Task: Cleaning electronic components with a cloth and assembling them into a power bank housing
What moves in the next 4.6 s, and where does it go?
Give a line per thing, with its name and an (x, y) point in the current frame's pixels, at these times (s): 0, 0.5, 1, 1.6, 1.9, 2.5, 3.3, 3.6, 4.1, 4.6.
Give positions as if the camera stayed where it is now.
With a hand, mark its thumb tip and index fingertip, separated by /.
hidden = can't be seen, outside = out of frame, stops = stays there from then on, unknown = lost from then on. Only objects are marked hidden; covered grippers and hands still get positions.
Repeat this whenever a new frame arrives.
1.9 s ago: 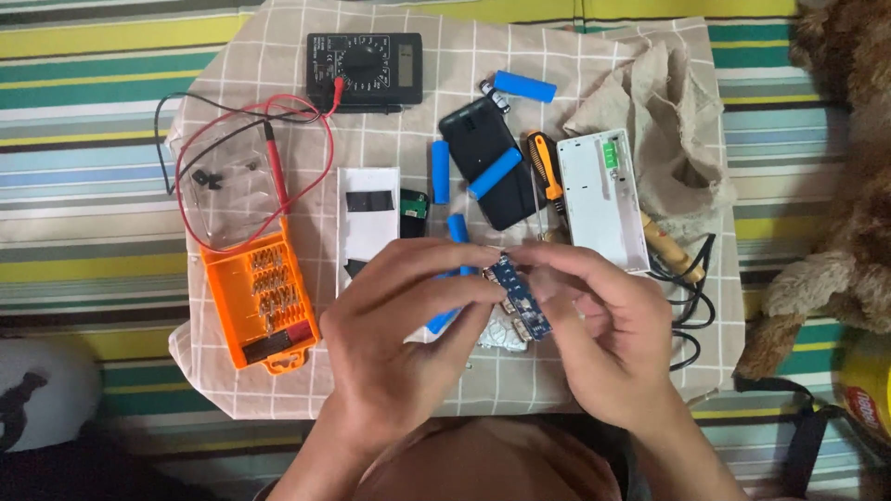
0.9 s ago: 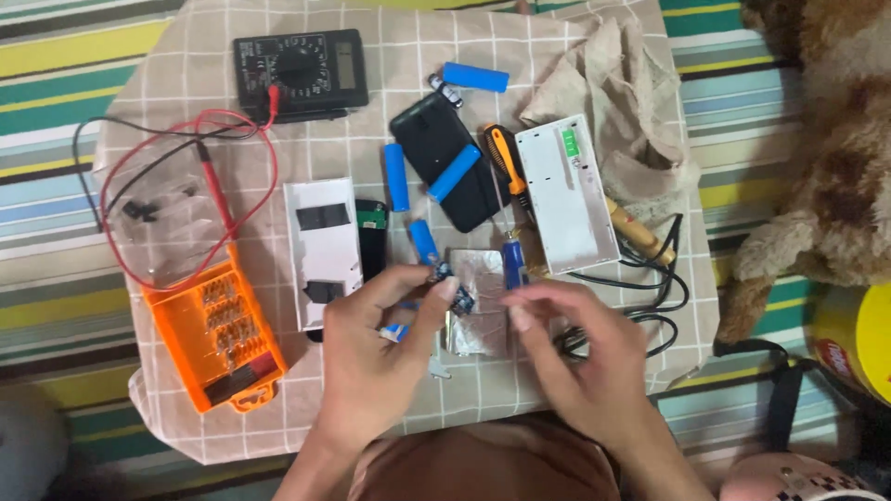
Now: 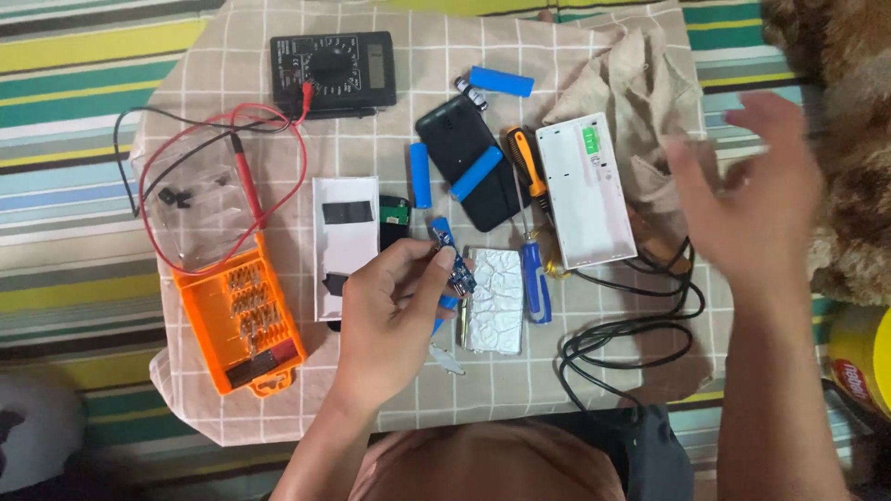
small blue circuit board: (454, 264) (491, 274) (500, 289) hidden hidden hidden hidden hidden hidden hidden
beige cleaning cloth: (633, 118) (833, 93) (594, 302) (503, 292) (476, 307) (473, 309) (487, 444) (466, 378) (442, 286) (446, 274)
left hand: (447, 257)/(452, 266) (480, 253)/(496, 275) (491, 277)/(507, 287) (497, 343)/(521, 305) (468, 331)/(471, 308) (455, 307)/(472, 306) (461, 361)/(464, 344) (418, 296)/(444, 280) (394, 232)/(409, 208) (404, 235)/(397, 192)
right hand: (676, 150)/(716, 122) outside (727, 232)/(656, 229) (527, 317)/(526, 295) (498, 333)/(491, 306) (487, 320)/(492, 300) (496, 355)/(495, 374) (462, 289)/(462, 288) (427, 215)/(405, 198) (430, 205)/(406, 197)

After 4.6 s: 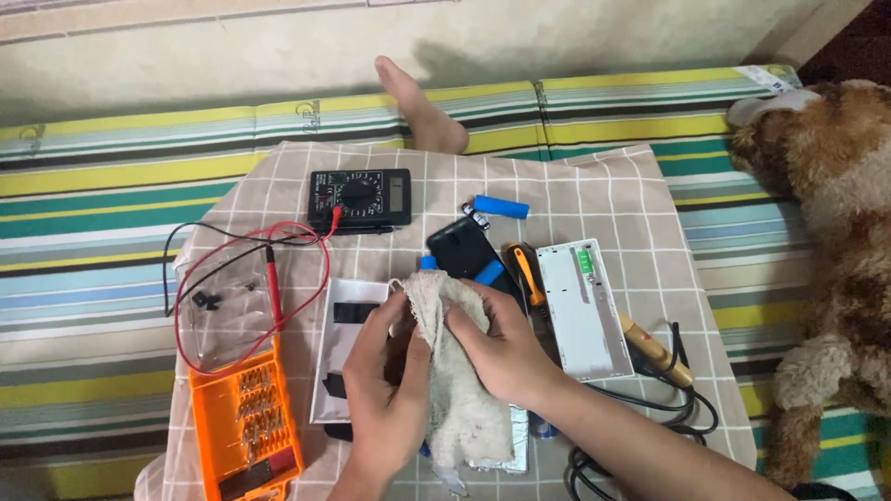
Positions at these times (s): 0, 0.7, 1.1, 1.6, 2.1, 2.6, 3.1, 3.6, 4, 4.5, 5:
small blue circuit board: hidden hidden hidden hidden hidden (404, 346) (503, 443) (519, 452) (528, 457) (555, 447) (544, 442)
beige cleaning cloth: (457, 369) (468, 367) (465, 372) (464, 370) (470, 376) (491, 367) (736, 477) (611, 477) (587, 459) (612, 456) (606, 445)
left hand: (418, 330)/(414, 290) (430, 334)/(412, 293) (436, 338)/(412, 287) (430, 344)/(425, 299) (447, 340)/(428, 295) (446, 376)/(377, 316) (501, 466)/(511, 431) (549, 472)/(557, 497) (507, 446)/outside (491, 426)/(526, 419) (522, 439)/(524, 431)
right hand: (443, 302)/(421, 295) (453, 294)/(443, 309) (447, 299)/(432, 306) (442, 313)/(434, 306) (447, 314)/(435, 315) (481, 324)/(467, 323) (508, 487)/(455, 457) outside/(595, 499) (594, 492)/(587, 457) (633, 446)/(629, 468) (660, 427)/(648, 465)

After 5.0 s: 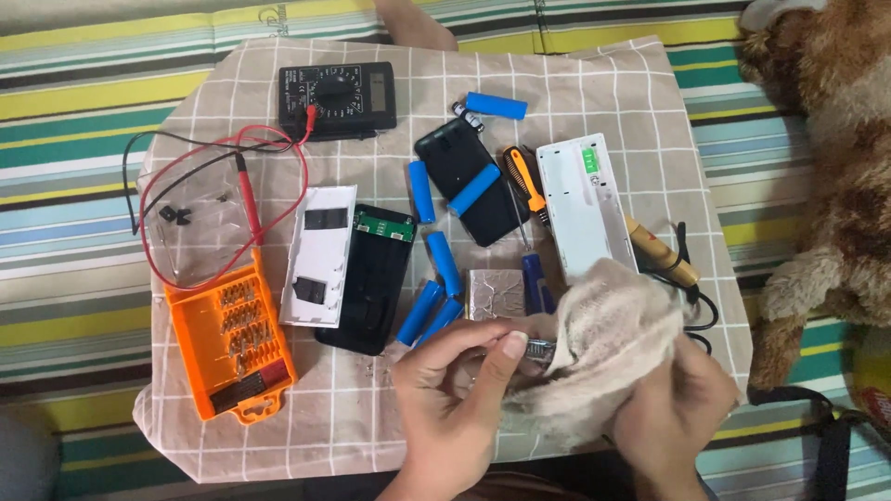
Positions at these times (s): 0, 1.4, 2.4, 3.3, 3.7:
small blue circuit board: (539, 349) (564, 207) (557, 191) stops
beige cleaning cloth: (601, 351) (734, 329) (681, 330) (591, 346) (589, 361)
blue cylindrical battery: (419, 313) (419, 313) hidden (480, 345) (544, 371)
left hand: (519, 340)/(520, 333) (544, 221)/(551, 195) (499, 306)/(473, 252) (494, 363)/(471, 324) (545, 376)/(549, 350)
right hand: (658, 330)/(643, 368) (843, 368)/(872, 357) (755, 356)/(754, 323) (588, 405)/(642, 314) (567, 416)/(587, 336)

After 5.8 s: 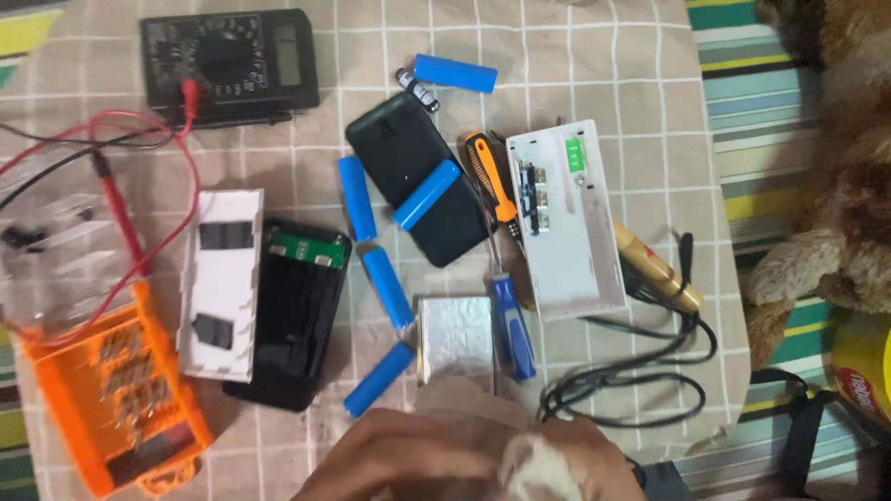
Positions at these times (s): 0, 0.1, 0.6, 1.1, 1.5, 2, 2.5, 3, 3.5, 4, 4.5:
beige cleaning cloth: (529, 466) (539, 467) outside outside outside outside (462, 500) outside (522, 470) (591, 418) (606, 497)
blue cylindrical battery: hidden outside outside outside (457, 496) (410, 422) (348, 388) (405, 390) (492, 391) (553, 261) (546, 268)
left hand: (448, 449)/(489, 462) (494, 498)/(497, 472) outside outside outside outside/(460, 423) outside/(388, 348) (488, 461)/(469, 400) outside/(528, 364) (616, 351)/(554, 213) (543, 415)/(503, 288)
right hand: (509, 473)/(508, 493) (523, 489)/(487, 476) outside/(463, 422) (493, 500)/(472, 474) outside/(447, 420) outside/(421, 470) (449, 478)/(423, 464) (456, 430)/(431, 466) (585, 403)/(538, 410) (752, 392)/(683, 344) (715, 497)/(650, 441)

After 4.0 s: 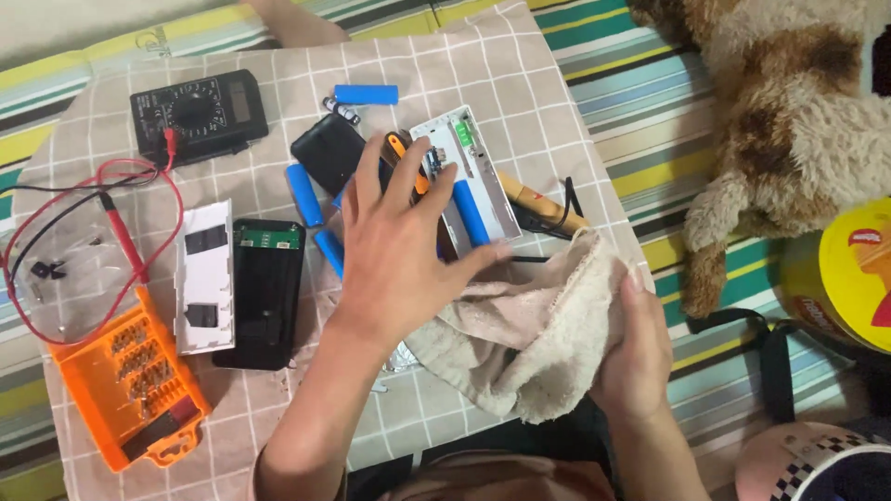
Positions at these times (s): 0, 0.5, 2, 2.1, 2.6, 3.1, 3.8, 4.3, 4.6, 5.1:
beige cleaning cloth: (526, 334) (542, 386) (390, 395) (394, 387) (408, 376) (409, 379) (403, 380) (398, 374) stops
left hand: (514, 257)/(448, 166) (476, 326)/(424, 230) (326, 358)/(333, 309) (328, 357)/(334, 309) (366, 388)/(336, 295) (384, 353)/(331, 279) (383, 342)/(343, 294) (374, 340)/(333, 281) (374, 343)/(338, 286) (347, 338)/(297, 265)
right hand: (633, 276)/(584, 258) (615, 357)/(570, 336) (368, 335)/(344, 306) (367, 326)/(344, 309) (390, 305)/(376, 288) (372, 329)/(360, 300) (361, 318)/(355, 316) (358, 321)/(351, 323) (364, 292)/(363, 334) (388, 319)/(373, 305)

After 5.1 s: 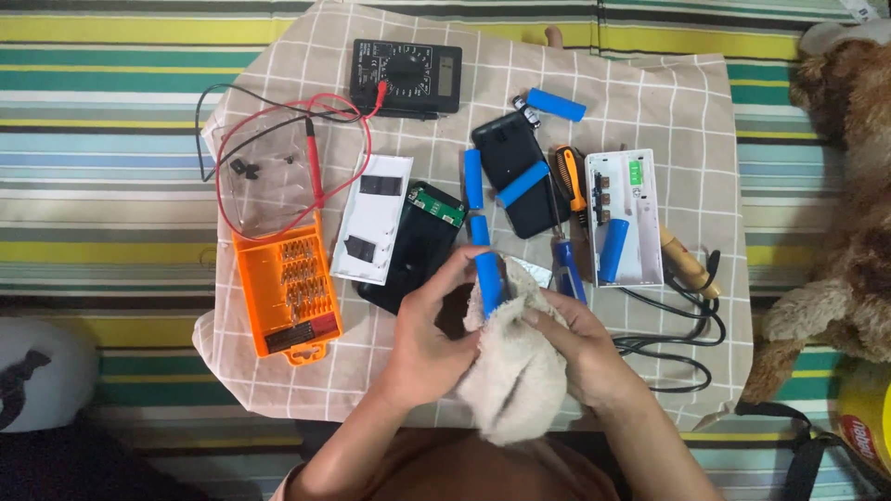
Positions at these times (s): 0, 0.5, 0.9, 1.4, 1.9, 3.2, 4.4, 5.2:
beige cleaning cloth: (514, 359) (512, 363) (515, 359) (655, 382) (628, 377) (570, 342) (560, 378) (578, 355)
blue cylindrical battery: (489, 284) (524, 278) (554, 273) (595, 265) (620, 258) stops
blue cylindrical battery: (479, 231) (479, 231) (479, 231) (479, 231) (479, 231) (544, 278) hidden hidden
left hand: (518, 324)/(500, 251) (516, 345)/(519, 279) (525, 358)/(517, 281) (623, 321)/(598, 217) (650, 287)/(652, 205) (548, 341)/(554, 256) (566, 354)/(588, 308) (591, 327)/(595, 279)
right hand: (522, 312)/(504, 294) (526, 291)/(491, 310) (499, 343)/(485, 317) (692, 360)/(702, 345) (668, 341)/(655, 337) (596, 326)/(585, 274) (544, 315)/(575, 358) (568, 291)/(566, 327)

